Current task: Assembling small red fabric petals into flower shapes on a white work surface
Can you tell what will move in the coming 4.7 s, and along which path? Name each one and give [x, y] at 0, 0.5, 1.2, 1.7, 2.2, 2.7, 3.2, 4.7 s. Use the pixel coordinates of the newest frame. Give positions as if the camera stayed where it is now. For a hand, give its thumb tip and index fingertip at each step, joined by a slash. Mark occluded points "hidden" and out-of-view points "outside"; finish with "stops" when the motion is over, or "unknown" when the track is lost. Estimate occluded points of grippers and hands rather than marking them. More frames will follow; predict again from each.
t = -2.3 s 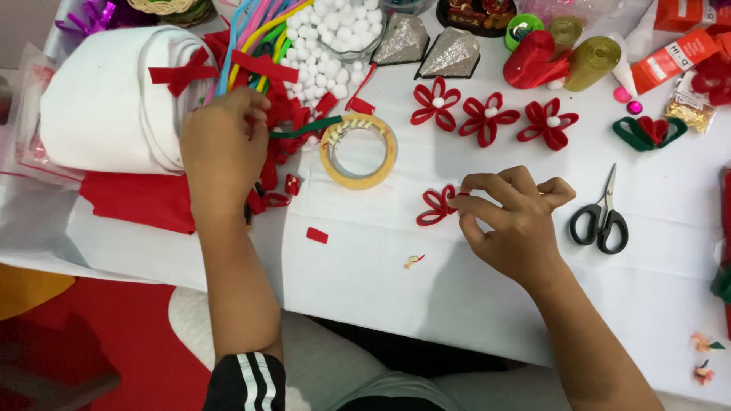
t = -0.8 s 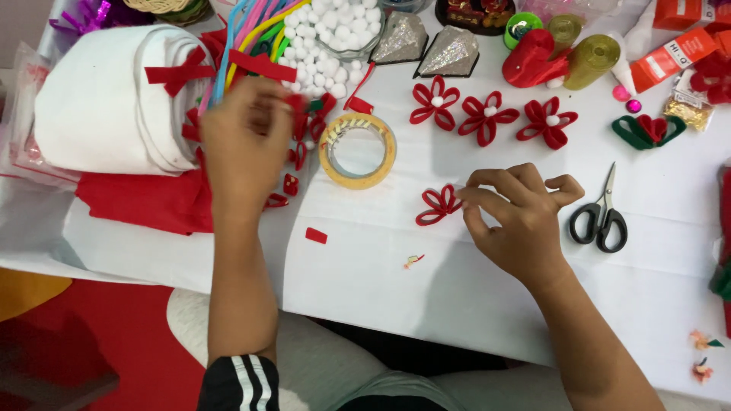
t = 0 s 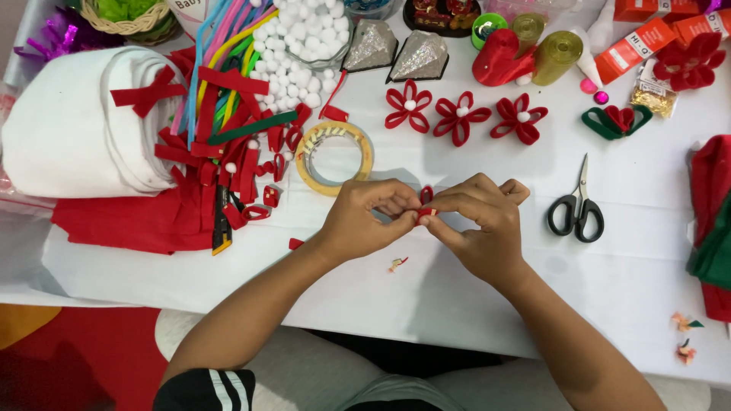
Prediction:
red felt loop petal: [425, 213] [429, 209] [423, 206] [425, 207] [424, 210] [423, 210] [419, 210] [445, 230]
left hand: [417, 212]/[417, 206] [421, 214]/[419, 205] [420, 215]/[424, 192] [419, 210]/[416, 196] [422, 210]/[421, 200] [421, 206]/[421, 200] [425, 215]/[423, 203] [398, 205]/[415, 215]
right hand: [423, 209]/[423, 212] [419, 210]/[431, 199] [429, 203]/[427, 209] [431, 206]/[427, 206] [435, 205]/[429, 206] [432, 204]/[430, 205] [435, 204]/[433, 208] [452, 231]/[461, 238]

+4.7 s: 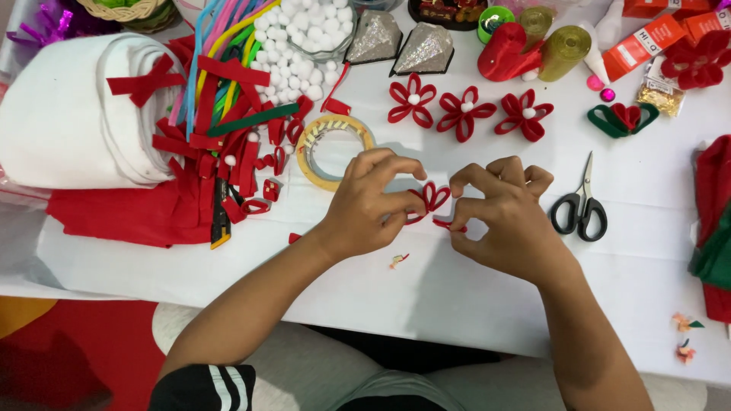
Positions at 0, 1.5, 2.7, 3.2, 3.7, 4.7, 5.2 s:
left hand: [402, 200]/[419, 210] [405, 204]/[427, 212] [416, 219]/[403, 210] [413, 222]/[399, 217] [333, 149]/[327, 134] [265, 167]/[255, 158] [430, 211]/[437, 204]
right hand: [456, 227]/[465, 234] [448, 230]/[451, 229] [440, 231]/[456, 232] [435, 232]/[455, 232] [441, 218]/[453, 221] [449, 208]/[454, 213] [447, 220]/[451, 222]

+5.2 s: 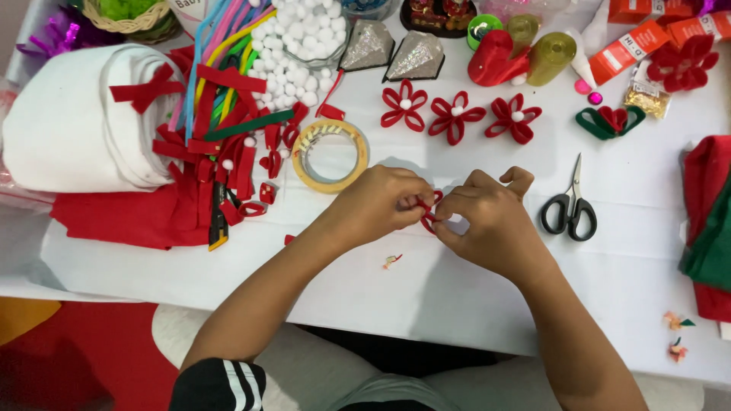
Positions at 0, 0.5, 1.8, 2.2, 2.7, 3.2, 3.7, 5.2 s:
left hand: [421, 212]/[428, 204] [420, 213]/[430, 205] [420, 208]/[415, 212] [416, 206]/[409, 203] [397, 214]/[397, 210] [393, 210]/[396, 208] stops
right hand: [438, 221]/[442, 222] [439, 230]/[442, 236] [445, 230]/[445, 234] [444, 229]/[445, 233] [442, 215]/[442, 222] [416, 212]/[416, 214] [412, 215]/[417, 217] [416, 211]/[411, 207]

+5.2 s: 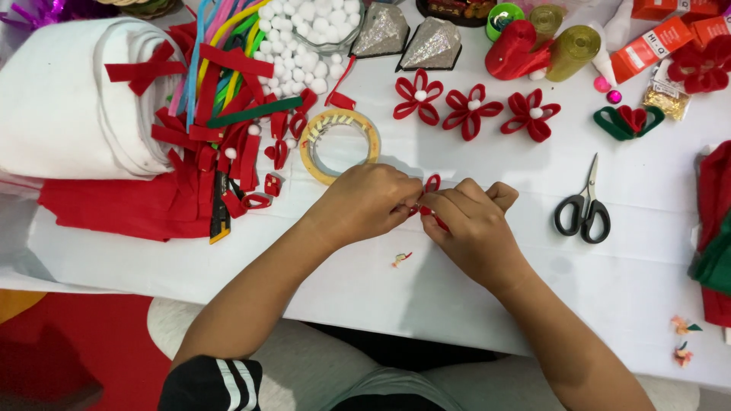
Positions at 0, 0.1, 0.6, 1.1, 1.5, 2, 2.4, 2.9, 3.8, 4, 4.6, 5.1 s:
right hand: [428, 208]/[423, 204] [430, 206]/[425, 202] [430, 206]/[424, 202] [453, 201]/[444, 194] [446, 204]/[439, 206] [427, 202]/[430, 207] [429, 205]/[432, 206] [435, 200]/[437, 210] [461, 201]/[456, 202] [457, 204]/[453, 205] [459, 205]/[459, 210] [452, 208]/[456, 212]

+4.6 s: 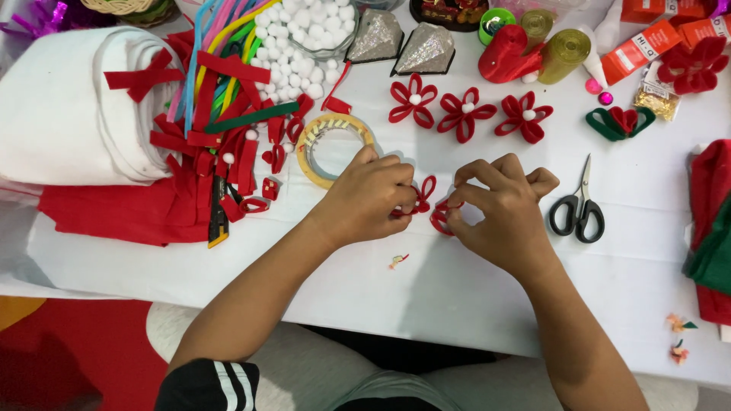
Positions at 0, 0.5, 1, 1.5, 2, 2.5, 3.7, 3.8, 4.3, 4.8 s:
red felt loop petal: [440, 224] [440, 224] [440, 224] [438, 226] [429, 221] stops
left hand: [407, 210]/[401, 209] [412, 208]/[405, 208] [412, 210]/[405, 207] [408, 209]/[398, 207] [410, 210]/[403, 208] [414, 214]/[407, 213] [405, 213]/[405, 216] [406, 214]/[406, 215] [404, 187]/[401, 182] [399, 192]/[404, 185]
right hand: [455, 205]/[455, 210] [449, 209]/[452, 212] [447, 208]/[450, 210] [447, 229]/[465, 237] [437, 226]/[451, 237] [432, 225]/[447, 238] [424, 232]/[443, 242] [424, 232]/[441, 243] [455, 195]/[456, 196] [440, 176]/[440, 181]

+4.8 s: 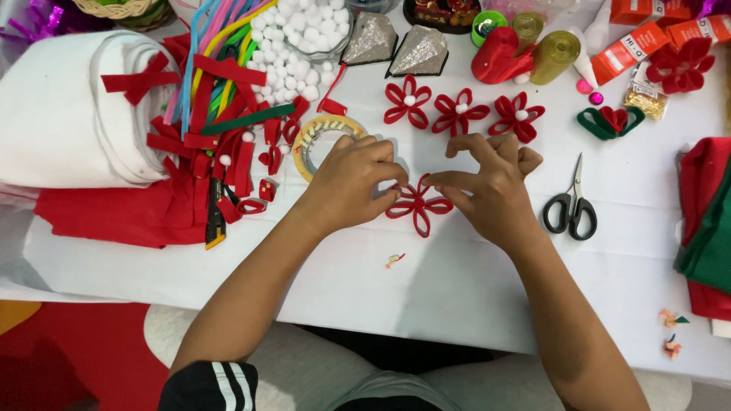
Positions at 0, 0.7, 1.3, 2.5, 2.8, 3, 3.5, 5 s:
left hand: [394, 192]/[399, 186] [395, 188]/[400, 188] [396, 187]/[401, 189] [394, 188]/[398, 184] [395, 183]/[396, 179] [396, 181]/[396, 178] [403, 184]/[409, 174] [393, 213]/[403, 196]
right hand: [434, 176]/[434, 181] [432, 174]/[438, 183] [435, 178]/[437, 185] [447, 172]/[438, 181] [436, 182]/[437, 190] [423, 196]/[428, 205] [415, 198]/[428, 194] [451, 210]/[460, 213]

